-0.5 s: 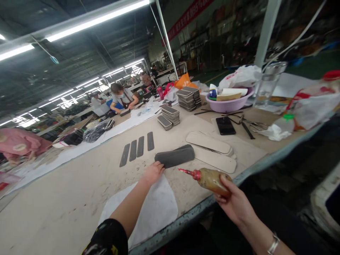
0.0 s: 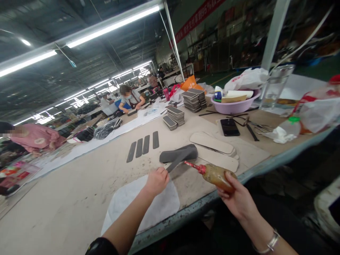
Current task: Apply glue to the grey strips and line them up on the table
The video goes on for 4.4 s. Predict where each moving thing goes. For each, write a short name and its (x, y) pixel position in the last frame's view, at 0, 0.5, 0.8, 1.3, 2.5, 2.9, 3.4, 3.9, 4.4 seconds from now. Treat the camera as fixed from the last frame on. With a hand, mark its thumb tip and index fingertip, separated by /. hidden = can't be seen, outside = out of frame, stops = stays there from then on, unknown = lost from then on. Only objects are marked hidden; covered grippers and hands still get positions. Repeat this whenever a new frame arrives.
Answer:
glue bottle with red nozzle: (217, 176) (198, 189) (184, 198) (182, 200) (182, 200) (184, 206) (208, 187) (191, 197) (211, 181)
grey rounded strip: (180, 159) (178, 185) stops
left hand: (168, 175)/(167, 177) (163, 208)/(166, 203) (162, 209)/(165, 206) (162, 209)/(166, 206) (163, 210)/(166, 210) stops
right hand: (226, 174)/(225, 176) (201, 190)/(206, 180) (187, 202)/(188, 190) (185, 205)/(185, 193) (186, 204)/(187, 192) (186, 210)/(187, 197) (209, 190)/(214, 180) (195, 202)/(196, 191) (213, 183)/(218, 175)

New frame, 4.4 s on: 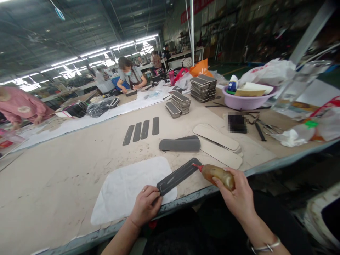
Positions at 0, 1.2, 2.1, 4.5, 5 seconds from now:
glue bottle with red nozzle: (216, 176) (204, 180) hidden hidden hidden
grey rounded strip: (179, 176) (179, 175) (163, 153) (163, 126) (163, 126)
grey rounded strip: (180, 145) (180, 145) (180, 145) (187, 146) (176, 144)
left hand: (161, 197)/(163, 197) (160, 197)/(164, 195) (137, 148)/(139, 150) (172, 151)/(173, 147) (169, 159)/(164, 158)
right hand: (218, 178)/(225, 170) (206, 183)/(211, 174) unknown

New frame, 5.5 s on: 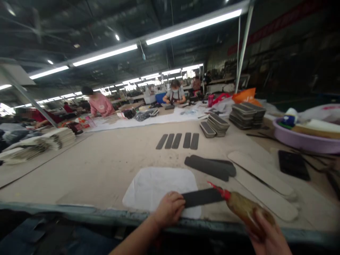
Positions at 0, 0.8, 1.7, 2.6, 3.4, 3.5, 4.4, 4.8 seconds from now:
glue bottle with red nozzle: (246, 210) (200, 211) (243, 211) (234, 213) (204, 223) (210, 221) (216, 216) (245, 212)
left hand: (184, 208)/(187, 204) (175, 210)/(178, 208) stops
right hand: (257, 216)/(258, 208) (202, 219)/(207, 208) (242, 214)/(254, 208) (233, 215)/(245, 206) (205, 228)/(210, 217) (211, 227)/(216, 215) (218, 221)/(223, 212) (245, 214)/(255, 208)

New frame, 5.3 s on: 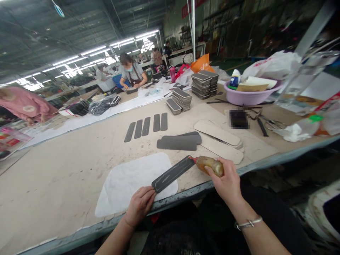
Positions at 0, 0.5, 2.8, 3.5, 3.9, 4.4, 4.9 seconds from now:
glue bottle with red nozzle: (208, 165) (212, 175) hidden (203, 172) (207, 172) (211, 170) (205, 175)
grey rounded strip: (173, 174) (174, 173) (120, 140) (120, 132) stops
grey rounded strip: (177, 144) (177, 144) (177, 144) (177, 144) (179, 143) (181, 138) (176, 169)
left hand: (153, 196)/(157, 192) (153, 196)/(157, 192) (119, 149)/(120, 151) (122, 143)/(122, 141) (164, 149)/(165, 146) (161, 146)/(161, 147) (156, 189)/(160, 184)
right hand: (208, 167)/(215, 160) (212, 177)/(218, 169) unknown

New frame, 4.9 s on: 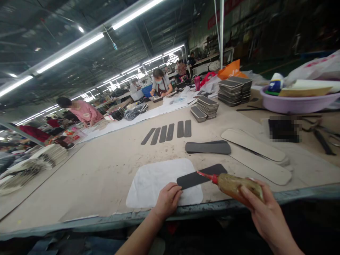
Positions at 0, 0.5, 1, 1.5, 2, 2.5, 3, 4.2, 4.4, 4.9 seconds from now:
glue bottle with red nozzle: (236, 188) (204, 189) (208, 188) (240, 180) (220, 187) (202, 192) (227, 193) (249, 179) (245, 177) (245, 189)
right hand: (243, 188)/(249, 180) (206, 192)/(211, 183) (209, 191)/(213, 182) (239, 183)/(249, 177) (221, 189)/(229, 181) (203, 194)/(207, 185) (228, 194)/(234, 185) (247, 181)/(258, 174) (246, 178)/(255, 172) (244, 190)/(254, 183)

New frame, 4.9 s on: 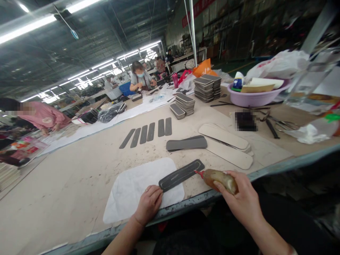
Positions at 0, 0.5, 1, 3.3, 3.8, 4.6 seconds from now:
glue bottle with red nozzle: (218, 181) (228, 176) (218, 179) hidden hidden (219, 175)
grey rounded strip: (182, 175) (181, 175) (181, 175) (111, 148) (113, 144) (116, 142)
left hand: (161, 195)/(164, 192) (160, 195)/(164, 192) (161, 195)/(165, 192) (112, 158)/(113, 160) (115, 156)/(117, 155) (171, 150)/(173, 147)
right hand: (217, 182)/(224, 174) (227, 177)/(236, 169) (220, 180)/(227, 171) unknown

